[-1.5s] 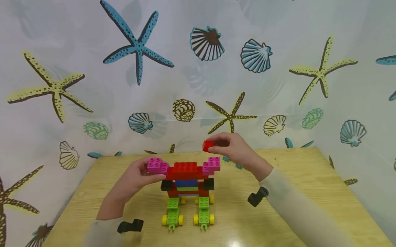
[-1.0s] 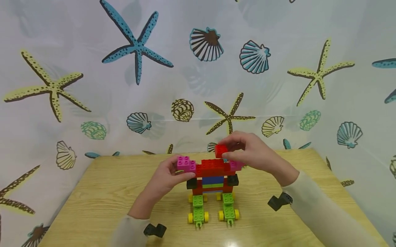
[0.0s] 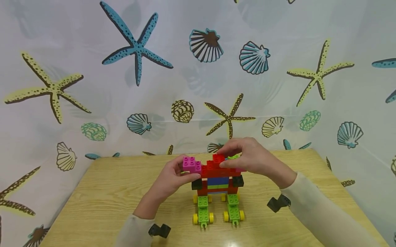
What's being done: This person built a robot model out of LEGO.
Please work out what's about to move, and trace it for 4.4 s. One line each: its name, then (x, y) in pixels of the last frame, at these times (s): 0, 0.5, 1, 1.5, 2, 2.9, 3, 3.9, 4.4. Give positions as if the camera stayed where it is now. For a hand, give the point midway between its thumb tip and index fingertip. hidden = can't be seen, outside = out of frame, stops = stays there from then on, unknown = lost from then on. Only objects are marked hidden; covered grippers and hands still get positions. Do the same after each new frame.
multicolored LEGO robot model: (218, 187) (217, 188) (217, 188) (218, 187) (218, 189) (218, 190) (218, 190) (209, 193) (186, 195)
small red LEGO brick: (218, 159) (218, 160) (219, 159) (218, 160) (218, 161) (218, 162) (218, 162) (208, 165) (183, 168)
left hand: (188, 165) (188, 164) (188, 164) (188, 164) (188, 165) (189, 167) (190, 167) (190, 172) (167, 173)
right hand: (206, 156) (206, 157) (204, 157) (204, 157) (204, 158) (204, 160) (204, 160) (200, 155) (194, 153)

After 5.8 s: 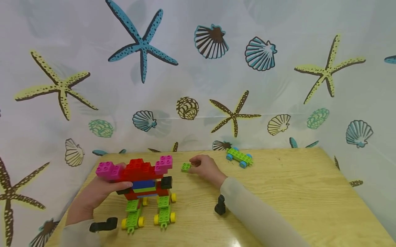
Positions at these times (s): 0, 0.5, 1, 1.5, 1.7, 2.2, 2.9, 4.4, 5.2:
multicolored LEGO robot model: (144, 191) (142, 190) (142, 190) (144, 188) (150, 188) (184, 185) (217, 190) stops
small red LEGO brick: (136, 164) (134, 163) (134, 163) (136, 162) (143, 160) (180, 157) hidden hidden hidden
small lime green LEGO brick: (186, 167) (186, 167) (185, 167) (190, 162) (194, 154) (204, 136) (218, 157) stops
left hand: (129, 167) (127, 166) (128, 166) (130, 165) (136, 166) (167, 163) (199, 170) stops
right hand: (180, 161) (178, 162) (178, 163) (181, 157) (185, 151) (194, 135) (208, 153) stops

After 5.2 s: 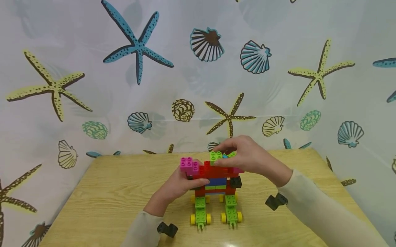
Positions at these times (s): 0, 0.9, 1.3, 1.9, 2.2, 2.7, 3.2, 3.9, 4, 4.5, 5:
green LEGO car base with blue wheels: (232, 156) (232, 156) (232, 156) (232, 156) (232, 156) (232, 156) (233, 156) (236, 152) (237, 150) (231, 141) (219, 135)
right hand: (202, 154) (204, 155) (205, 153) (222, 141) (228, 148) (227, 155) (226, 156) (228, 152) (228, 151) (225, 141) (216, 135)

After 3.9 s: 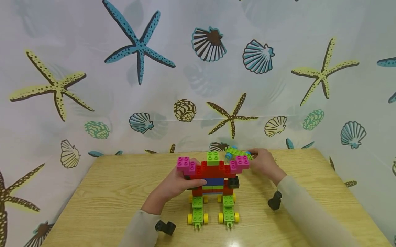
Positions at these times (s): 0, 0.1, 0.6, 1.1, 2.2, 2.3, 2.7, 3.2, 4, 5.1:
green LEGO car base with blue wheels: (238, 153) (238, 152) (233, 143) (220, 137) (211, 156) stops
left hand: (194, 170) (194, 170) (194, 171) (194, 169) (194, 166) (195, 166) (181, 151) (188, 151) (184, 153) (180, 178)
right hand: (230, 153) (230, 151) (227, 142) (218, 136) (210, 150) (211, 150) (211, 150) (210, 151) (211, 150) (222, 177)

